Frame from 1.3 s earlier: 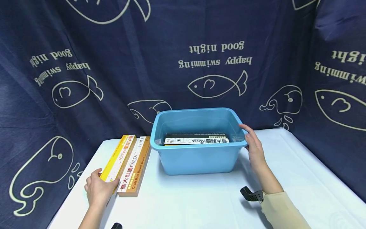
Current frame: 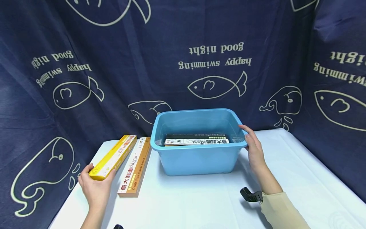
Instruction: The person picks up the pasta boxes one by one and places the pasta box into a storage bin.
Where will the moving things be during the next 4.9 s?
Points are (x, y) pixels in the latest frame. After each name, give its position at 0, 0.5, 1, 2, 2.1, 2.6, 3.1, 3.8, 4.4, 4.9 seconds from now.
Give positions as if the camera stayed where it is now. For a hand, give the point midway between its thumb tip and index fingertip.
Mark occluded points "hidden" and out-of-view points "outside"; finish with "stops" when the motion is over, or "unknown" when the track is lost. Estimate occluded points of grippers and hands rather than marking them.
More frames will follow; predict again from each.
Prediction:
yellow and white pasta box: (114, 156) (112, 158) (113, 158) (114, 148) (114, 146) (118, 137) (127, 129) (153, 123) (169, 125) (180, 127)
left hand: (101, 169) (97, 168) (95, 167) (96, 162) (96, 160) (97, 154) (102, 146) (124, 134) (138, 128) (148, 124)

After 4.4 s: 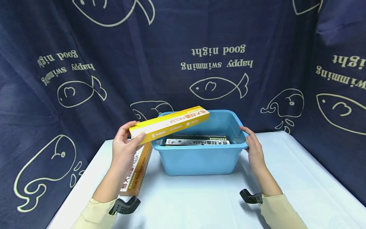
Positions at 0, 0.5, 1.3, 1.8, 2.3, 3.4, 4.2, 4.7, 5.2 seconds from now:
yellow and white pasta box: (170, 125) (181, 127) (193, 134) (198, 135) (200, 136) (199, 144) stops
left hand: (140, 128) (150, 124) (166, 124) (175, 124) (180, 124) (176, 123) (168, 121) (162, 124) (149, 129)

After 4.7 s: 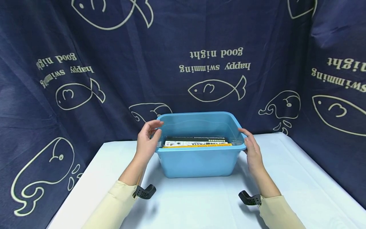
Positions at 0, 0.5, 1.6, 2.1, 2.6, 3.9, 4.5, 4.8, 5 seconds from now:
orange-brown and white pasta box: (142, 174) (142, 174) (142, 174) (142, 174) (142, 174) (137, 165) (137, 164) (136, 163) (136, 160)
left hand: (160, 126) (148, 131) (133, 153) (131, 164) (131, 170) (132, 180) (131, 184) (131, 182) (129, 179)

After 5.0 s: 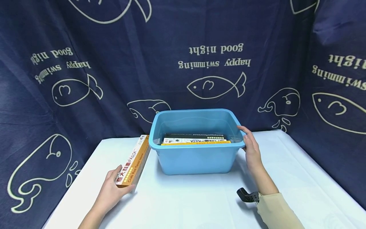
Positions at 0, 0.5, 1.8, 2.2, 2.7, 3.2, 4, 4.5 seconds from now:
orange-brown and white pasta box: (133, 160) (131, 159) (128, 157) (127, 156) (123, 152) (120, 146) (118, 137) (124, 128)
left hand: (127, 176) (124, 172) (112, 168) (110, 168) (105, 166) (98, 164) (96, 158) (97, 146)

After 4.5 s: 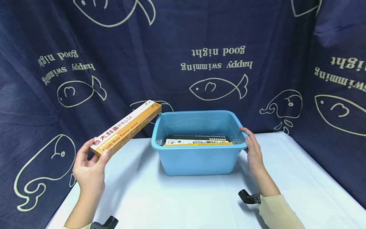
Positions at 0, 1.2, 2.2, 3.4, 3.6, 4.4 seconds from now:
orange-brown and white pasta box: (127, 128) (159, 119) (175, 122) (185, 127) (186, 128) hidden
left hand: (101, 146) (128, 127) (144, 121) (160, 117) (161, 116) unknown

